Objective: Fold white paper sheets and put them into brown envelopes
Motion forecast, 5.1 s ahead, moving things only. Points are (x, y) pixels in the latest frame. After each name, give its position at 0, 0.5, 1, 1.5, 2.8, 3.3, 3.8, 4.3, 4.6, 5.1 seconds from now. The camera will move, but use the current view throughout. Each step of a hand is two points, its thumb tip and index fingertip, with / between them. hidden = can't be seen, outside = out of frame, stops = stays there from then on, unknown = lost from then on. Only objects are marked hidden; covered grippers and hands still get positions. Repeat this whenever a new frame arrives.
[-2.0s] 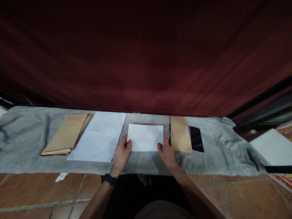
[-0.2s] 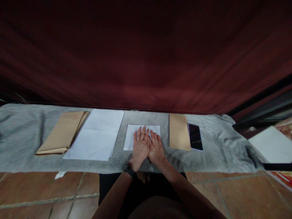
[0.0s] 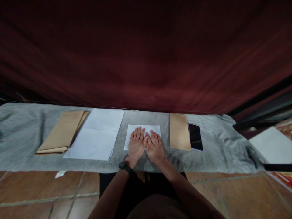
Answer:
left hand: (145, 138)/(145, 130) (140, 140)/(141, 130) (139, 137)/(137, 128) (149, 138)/(149, 129) (141, 140)/(139, 131) (144, 140)/(143, 131) (147, 141)/(150, 133) (144, 140)/(143, 131) (143, 140)/(142, 131) (141, 142)/(140, 132)
right hand: (148, 143)/(147, 135) (140, 134)/(140, 127) (149, 137)/(152, 128) (151, 138)/(153, 129) (148, 142)/(151, 132) (149, 143)/(153, 133) stops

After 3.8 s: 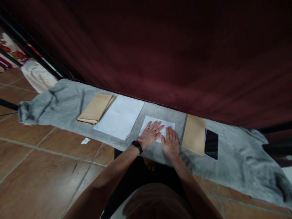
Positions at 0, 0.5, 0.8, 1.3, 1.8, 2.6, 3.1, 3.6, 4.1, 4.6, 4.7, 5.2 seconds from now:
folded white paper sheet: (157, 130) (158, 131) (158, 131) (158, 131) (158, 131) (157, 129) (151, 122) (156, 132) stops
left hand: (160, 134)/(164, 127) (158, 132)/(158, 123) (157, 132)/(157, 124) (155, 133)/(155, 124) (153, 133)/(152, 124) (146, 128)/(143, 127) (152, 135)/(147, 134) (146, 137)/(144, 137) (150, 139)/(146, 136) (163, 133)/(165, 126) (160, 132)/(161, 125) (163, 130)/(166, 124)
right hand: (163, 137)/(167, 128) (163, 137)/(167, 128) (163, 137)/(167, 128) (163, 137)/(167, 128) (165, 139)/(170, 131) (165, 140)/(170, 131) (165, 139)/(166, 132) (165, 142)/(166, 133) (158, 150)/(158, 139) stops

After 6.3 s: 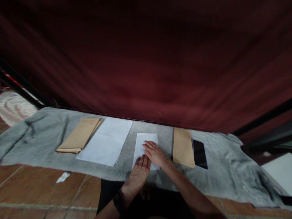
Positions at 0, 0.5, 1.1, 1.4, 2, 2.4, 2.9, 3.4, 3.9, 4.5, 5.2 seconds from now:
left hand: (144, 168)/(151, 159) (140, 167)/(148, 159) (136, 170)/(144, 161) (143, 173)/(150, 162) (137, 161)/(144, 155) (138, 160)/(139, 161) (137, 151)/(137, 153) (137, 148)/(136, 149) (138, 146)/(136, 147) (137, 145)/(137, 147) (152, 147)/(152, 141)
right hand: (146, 151)/(142, 146) (152, 142)/(151, 135) (163, 172)/(153, 163) (164, 175)/(153, 165) (161, 172)/(153, 164) (160, 164)/(156, 161) (159, 151)/(160, 148) (158, 147)/(160, 142) (158, 145)/(160, 140) (152, 150)/(153, 142) (154, 150)/(154, 142)

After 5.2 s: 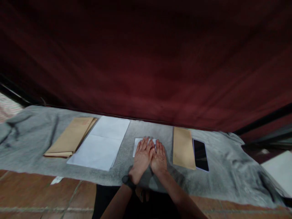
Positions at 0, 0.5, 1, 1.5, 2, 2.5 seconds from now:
left hand: (151, 149)/(150, 141) (144, 150)/(143, 141) (143, 151)/(143, 141) (146, 150)/(143, 140) (145, 149)/(139, 138) (139, 163)/(146, 154)
right hand: (152, 152)/(153, 143) (151, 151)/(153, 143) (146, 149)/(147, 141) (153, 142)/(151, 138) (153, 139)/(151, 139) (156, 161)/(150, 161)

